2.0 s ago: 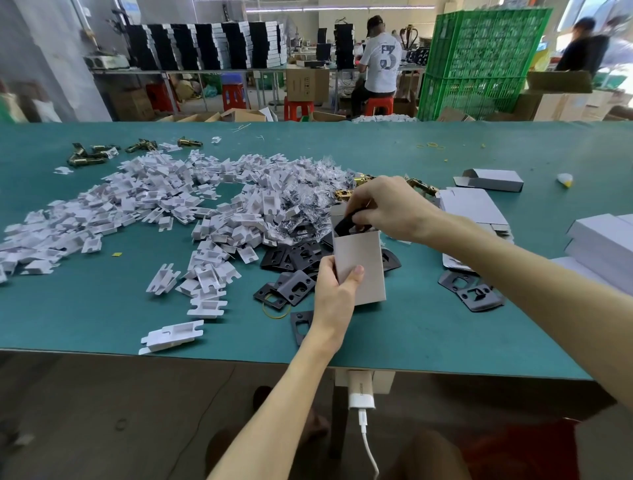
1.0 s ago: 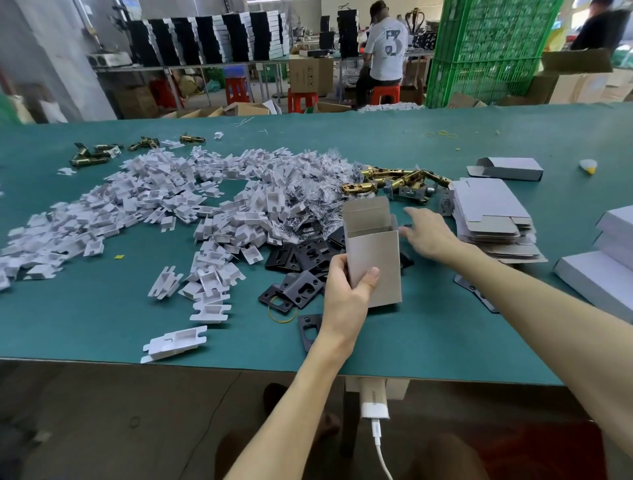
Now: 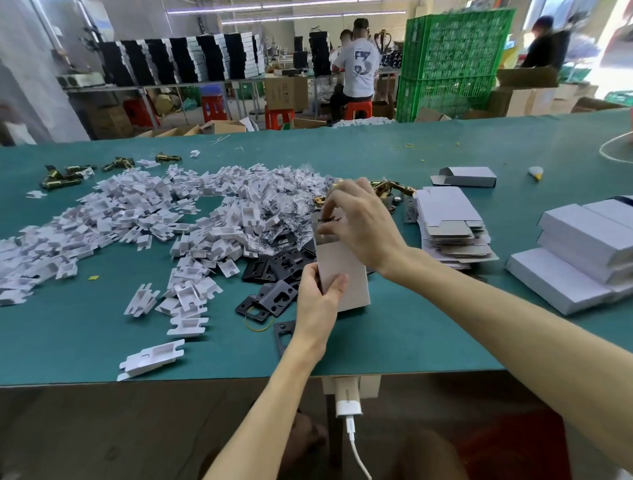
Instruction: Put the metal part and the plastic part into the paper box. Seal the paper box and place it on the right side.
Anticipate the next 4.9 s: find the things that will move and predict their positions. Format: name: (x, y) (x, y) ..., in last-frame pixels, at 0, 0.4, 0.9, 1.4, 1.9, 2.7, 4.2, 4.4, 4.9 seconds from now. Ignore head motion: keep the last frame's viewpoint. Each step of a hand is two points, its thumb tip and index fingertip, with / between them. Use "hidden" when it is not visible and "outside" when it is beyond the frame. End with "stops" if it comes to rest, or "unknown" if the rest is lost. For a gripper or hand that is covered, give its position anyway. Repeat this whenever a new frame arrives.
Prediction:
white paper box: (343, 274) (344, 276) (344, 276) (345, 273) (360, 303) (364, 307) (370, 280) (370, 280) (365, 278)
left hand: (343, 275)/(335, 266) (345, 274)/(336, 266) (343, 273)/(336, 264) (341, 266)/(322, 241) (329, 263)/(345, 268) (333, 267)/(348, 265) (336, 265)/(330, 263) (330, 262)/(336, 251) (331, 266)/(334, 251)
right hand: (318, 230)/(330, 219) (326, 231)/(339, 233) (331, 242)/(348, 248) (353, 256)/(354, 234) (363, 269)/(361, 264) (365, 268)/(355, 272) (383, 253)/(382, 268) (382, 253)/(380, 267) (377, 253)/(374, 264)

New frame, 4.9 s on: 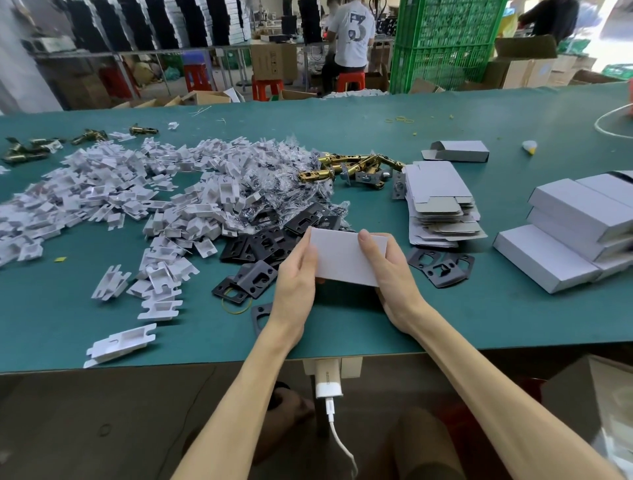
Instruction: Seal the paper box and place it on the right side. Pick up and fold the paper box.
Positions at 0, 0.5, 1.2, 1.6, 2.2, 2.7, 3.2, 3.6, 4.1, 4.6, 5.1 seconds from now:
white paper box: (346, 257) (340, 259) (560, 237) (550, 242) stops
white paper box: (436, 183) (436, 183) (436, 183) (436, 183) (437, 189) (302, 252) (326, 241) (325, 237) (324, 246) (325, 245) (331, 237)
black strike plate: hidden hidden hidden hidden hidden hidden hidden hidden hidden (344, 226) (349, 245)
left hand: (312, 245)/(316, 229) (311, 251)/(308, 230) (327, 262)/(345, 259) (326, 265)/(344, 263) (326, 263)/(343, 263) (271, 229)/(314, 231) (331, 216)/(349, 210) (329, 217)/(343, 208) (341, 209)/(345, 215) (306, 204)/(349, 221) (329, 215)/(351, 227)
right hand: (360, 231)/(358, 242) (327, 258)/(360, 216) (525, 250)/(572, 234) (520, 242)/(521, 216) (457, 214)/(450, 219) (341, 283)/(320, 260) (356, 255)/(356, 243) (362, 260)/(359, 245) (348, 261)/(354, 243) (344, 255)/(340, 225) (335, 268)/(340, 230)

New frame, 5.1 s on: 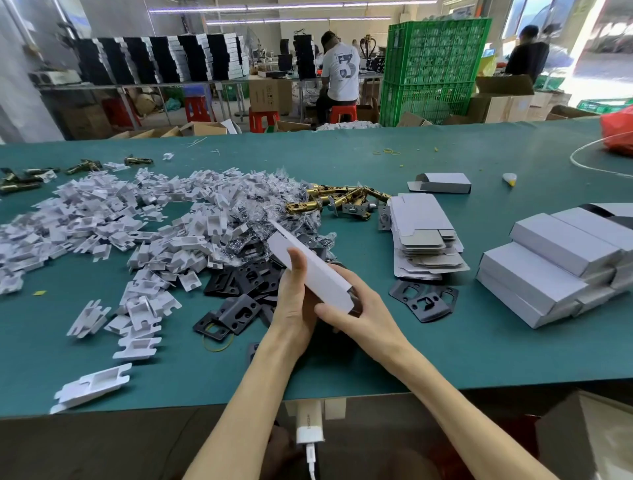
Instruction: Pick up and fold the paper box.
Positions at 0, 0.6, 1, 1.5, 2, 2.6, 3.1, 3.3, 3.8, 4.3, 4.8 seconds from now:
white paper box: (315, 271) (338, 270) (335, 283) (341, 280) (344, 303) (346, 307) (352, 319) (354, 321) (338, 302) (355, 268) (358, 274)
black strike plate: (328, 282) (7, 3) hidden hidden hidden hidden hidden hidden hidden hidden hidden
left hand: (308, 254)/(334, 262) (330, 265)/(336, 263) (319, 259)/(338, 265) (336, 269)/(347, 269) (344, 273)/(354, 280) (334, 262)/(342, 246) (339, 265)/(347, 270) (336, 264)/(352, 268) (303, 253)/(311, 245) (308, 258)/(285, 235) (314, 253)/(312, 251)
right hand: (316, 305)/(322, 265) (360, 269)/(342, 279) (363, 271)/(347, 287) (369, 273)/(354, 289) (361, 276)/(348, 287) (364, 269)/(373, 253) (361, 272)/(359, 269) (364, 270)/(355, 273) (342, 281)/(355, 256) (377, 266)/(384, 266) (379, 265)/(376, 273)

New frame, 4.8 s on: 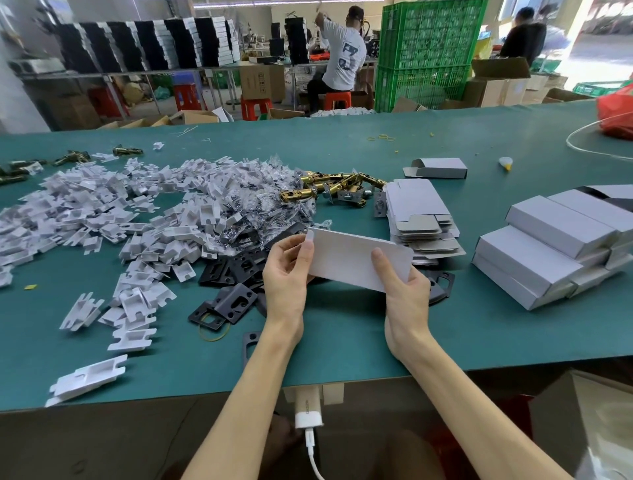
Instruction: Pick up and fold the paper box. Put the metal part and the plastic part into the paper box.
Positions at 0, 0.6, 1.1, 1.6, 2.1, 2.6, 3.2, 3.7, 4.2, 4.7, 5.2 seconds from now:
white paper box: (354, 260) (347, 262) (347, 262) (345, 262) (343, 261) (345, 261) (352, 260) (334, 254) (345, 248) (265, 235) (287, 236)
left hand: (309, 240)/(307, 239) (294, 243)/(311, 238) (292, 245)/(308, 234) (290, 240)/(297, 234) (288, 242)/(292, 238) (288, 245)/(294, 232) (311, 255)/(305, 230) (287, 244)/(301, 244) (332, 245)/(340, 244) (257, 245)/(263, 247) (276, 239)/(280, 247)
right hand: (375, 250)/(372, 259) (376, 253)/(370, 260) (378, 252)/(370, 259) (374, 253)/(366, 259) (369, 253)/(360, 260) (370, 255)/(363, 259) (374, 252)/(367, 254) (364, 259)/(374, 239) (339, 264)/(344, 248) (321, 289)/(328, 258) (315, 303)/(329, 298)

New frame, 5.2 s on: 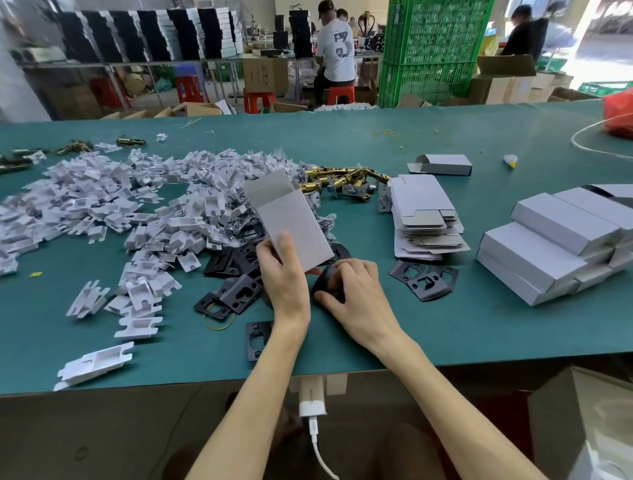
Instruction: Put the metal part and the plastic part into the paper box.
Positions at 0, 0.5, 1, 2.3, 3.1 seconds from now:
white paper box: (294, 228) (317, 235) (286, 233) (328, 238) (338, 234)
brass door latch: hidden hidden hidden (357, 150) (337, 202)
left hand: (282, 230)/(286, 239) (309, 235)/(303, 238) (268, 236)/(275, 244) (321, 240)/(313, 236) (325, 243)/(323, 227)
right hand: (320, 295)/(334, 291) (348, 278)/(344, 259) (349, 249)/(345, 231) (367, 137)/(365, 123) (344, 190)/(329, 180)

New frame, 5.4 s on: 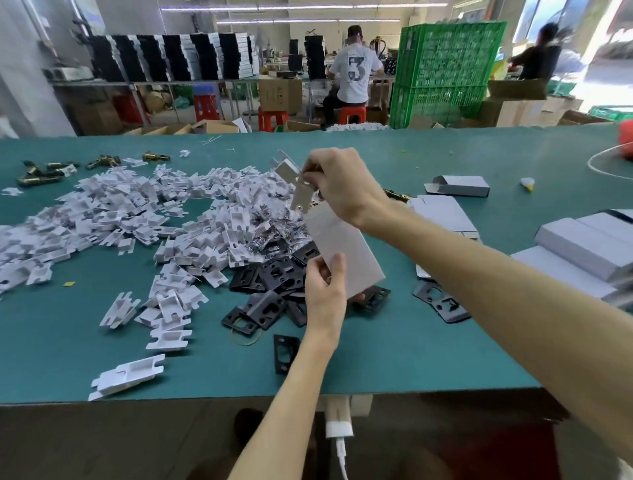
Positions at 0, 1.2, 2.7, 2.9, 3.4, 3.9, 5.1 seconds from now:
white paper box: (348, 255) (359, 259) (332, 253) (334, 252) (334, 255) (358, 266) (325, 257)
black strike plate: (373, 299) (373, 299) (377, 303) (378, 303) (382, 269) (355, 214) hidden
white plastic part: (296, 183) (345, 217) hidden hidden hidden hidden hidden
left hand: (336, 255)/(334, 259) (349, 254)/(342, 255) (324, 251)/(321, 254) (331, 249)/(322, 252) (338, 252)/(325, 256) (366, 259)/(348, 261) (313, 253)/(315, 253)
right hand: (306, 175)/(307, 181) (354, 219)/(357, 219) (368, 303)/(372, 287) (371, 304)/(364, 288) (378, 251)/(385, 258) (367, 203)/(365, 189) (344, 241)/(346, 226)

